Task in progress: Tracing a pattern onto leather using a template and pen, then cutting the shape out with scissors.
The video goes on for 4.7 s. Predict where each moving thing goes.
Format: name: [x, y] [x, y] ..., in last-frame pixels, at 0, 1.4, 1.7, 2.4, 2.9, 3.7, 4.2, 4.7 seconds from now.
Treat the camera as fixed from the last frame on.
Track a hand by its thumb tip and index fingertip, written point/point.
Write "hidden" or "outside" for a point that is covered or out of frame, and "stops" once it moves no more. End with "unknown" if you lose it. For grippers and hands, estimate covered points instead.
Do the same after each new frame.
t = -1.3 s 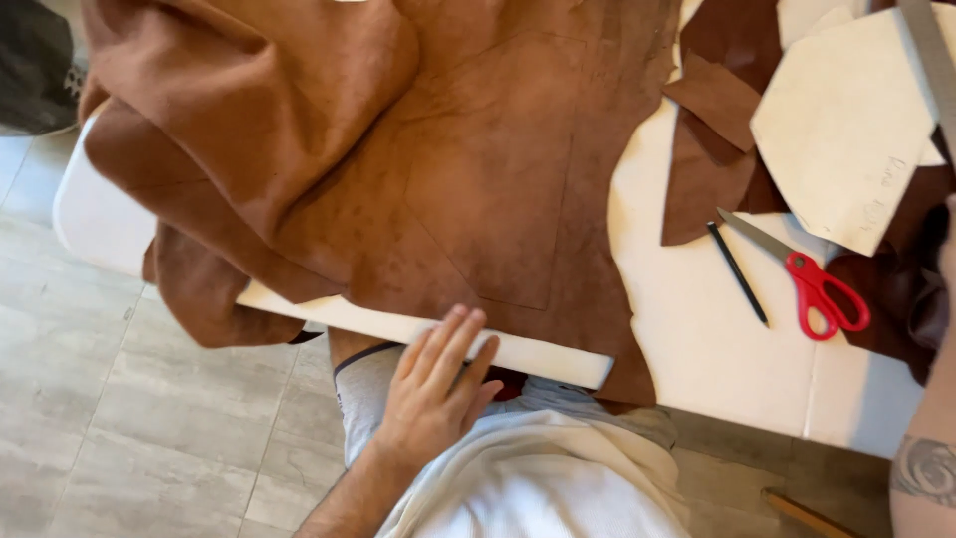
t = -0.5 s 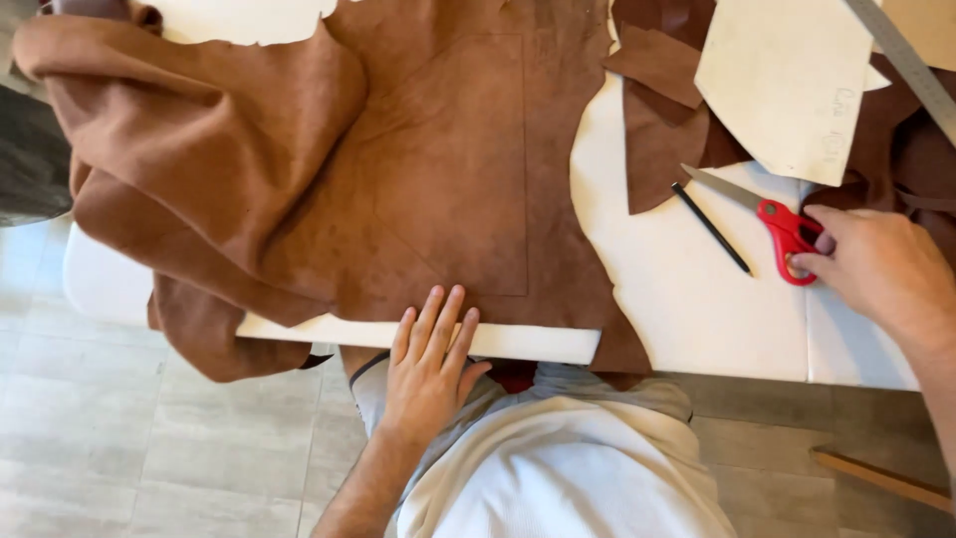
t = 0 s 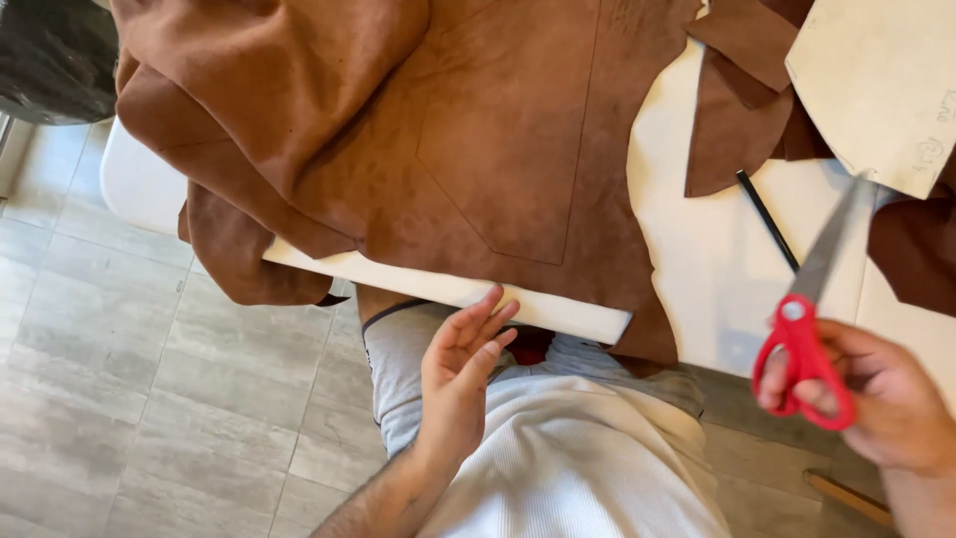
red-handled scissors: [796, 314] [590, 399] [563, 356] [551, 325] [552, 333] [558, 316] [556, 326] [563, 302]
large brown leather hide: [411, 127] [402, 129] [401, 134] [398, 158] [398, 163] [404, 170] stops
left hand: [496, 344]/[493, 308] [532, 250]/[529, 263] [544, 263]/[539, 267] [544, 271]/[537, 280] [543, 272]/[536, 281] [545, 270]/[540, 283] [544, 270]/[539, 283] [537, 266]/[537, 281]
right hand: [803, 394]/[776, 332] [585, 438]/[582, 442] [549, 381]/[544, 401] [519, 348]/[527, 365] [525, 355]/[532, 375] [531, 344]/[539, 364] [527, 359]/[532, 372] [537, 327]/[539, 350]

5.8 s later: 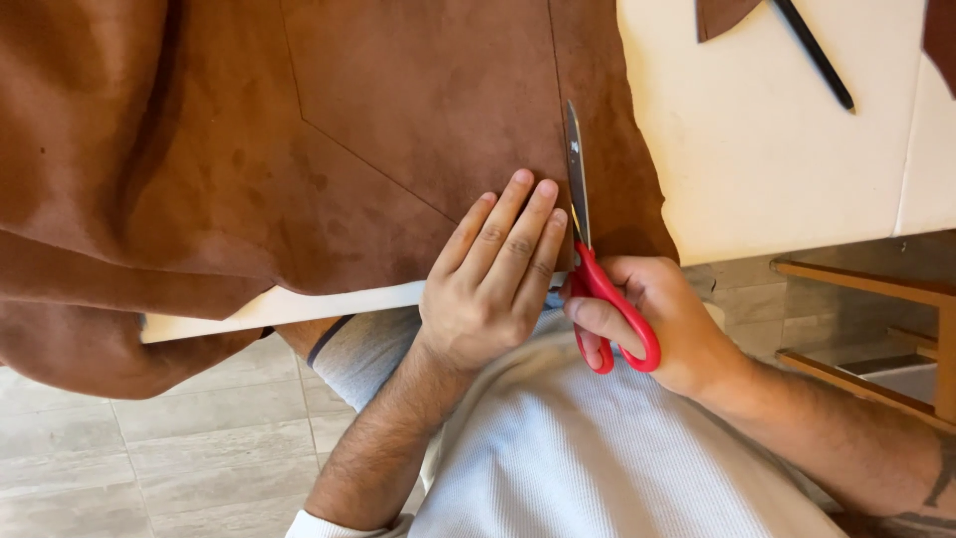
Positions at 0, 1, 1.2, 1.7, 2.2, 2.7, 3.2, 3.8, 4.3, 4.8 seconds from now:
red-handled scissors: [583, 256] [582, 233] [581, 228] [581, 241] [580, 198] [584, 211] [578, 174] [583, 188] [605, 186] [607, 240]
large brown leather hide: [296, 131] [299, 124] [297, 123] [300, 122] [296, 120] [301, 113] [287, 96] [288, 84] [252, 28] [266, 0]
left hand: [544, 246]/[565, 214] [543, 250]/[567, 214] [545, 250]/[567, 213] [539, 253]/[567, 213] [542, 246]/[563, 215] [545, 250]/[564, 217] [535, 258]/[568, 221] [538, 252]/[569, 222] [509, 294]/[492, 169] [501, 232]/[490, 156]
right hand: [568, 315]/[574, 335] [565, 288]/[572, 312] [561, 276]/[569, 307] [553, 297]/[567, 323] [556, 243]/[567, 276] [556, 257]/[576, 303] [557, 223]/[566, 257] [557, 231]/[577, 280] [593, 229]/[617, 263] [602, 257]/[608, 277]

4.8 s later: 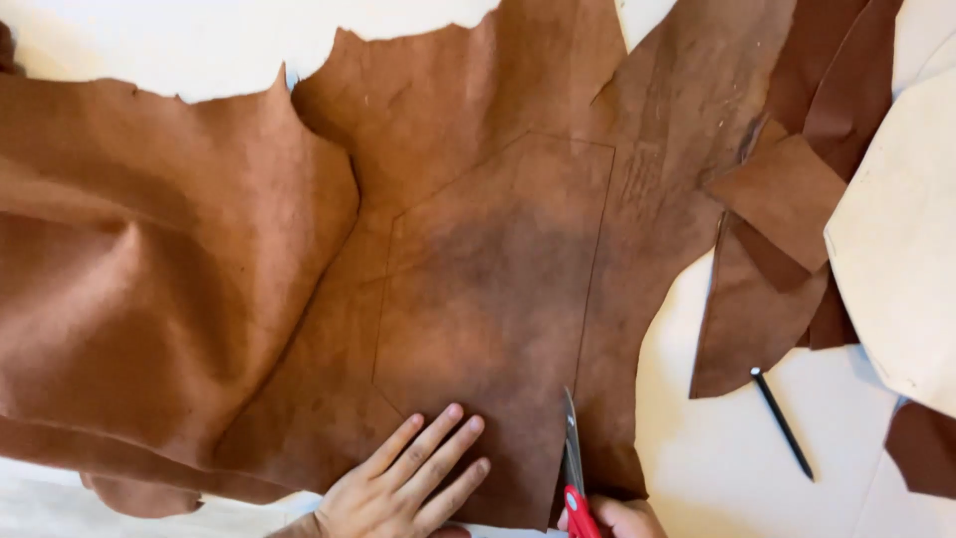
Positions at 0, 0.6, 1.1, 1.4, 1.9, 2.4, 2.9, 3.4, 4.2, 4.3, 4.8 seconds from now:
red-handled scissors: [575, 498] [555, 498] [552, 486] [547, 492] [543, 492] [547, 476] [544, 473] [542, 487] [551, 465] [551, 469] [560, 431]
large brown leather hide: [358, 291] [358, 271] [338, 264] [337, 258] [354, 271] [372, 266] stops
left hand: [475, 534]/[485, 463] [469, 510]/[473, 442] [460, 519]/[468, 441] [458, 519]/[470, 441] [511, 494]/[517, 434] [475, 475]/[494, 468] [467, 479]/[500, 464] [467, 483]/[500, 467] [475, 473]/[495, 468] stops
right hand: [566, 514]/[566, 536] outside/[544, 531] [530, 530]/[536, 526] [524, 529]/[538, 537] [522, 535]/[529, 514] [526, 527]/[528, 534] [498, 518]/[523, 525] [497, 523]/outside [509, 497]/[537, 522] [511, 493]/[539, 528] [521, 461]/[544, 489]

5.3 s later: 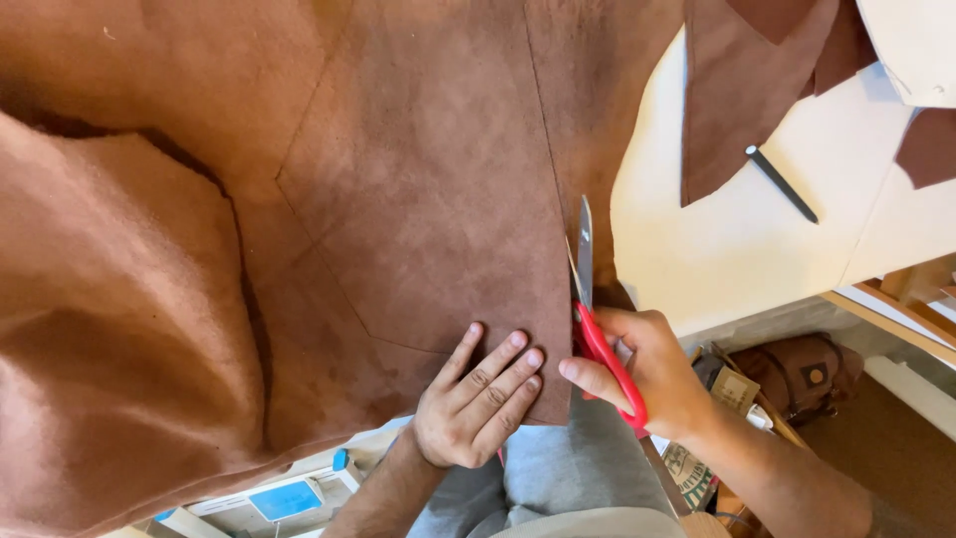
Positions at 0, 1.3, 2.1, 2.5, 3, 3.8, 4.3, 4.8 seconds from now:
red-handled scissors: [586, 317] [582, 247] [584, 225] [579, 183] [576, 156] [575, 120] [581, 91] [586, 50]
left hand: [520, 399]/[537, 381] [526, 399]/[543, 386] [529, 402]/[548, 386] [532, 406]/[549, 391] [530, 409]/[549, 391] [536, 426]/[550, 385] [545, 428]/[552, 378] [532, 413]/[552, 386]
right hand: [557, 362]/[579, 366] [556, 296]/[588, 314] [559, 269]/[590, 295] [553, 237]/[583, 258] [547, 222]/[577, 240] [555, 180]/[592, 211] [557, 155]/[598, 180] [561, 120]/[616, 157]

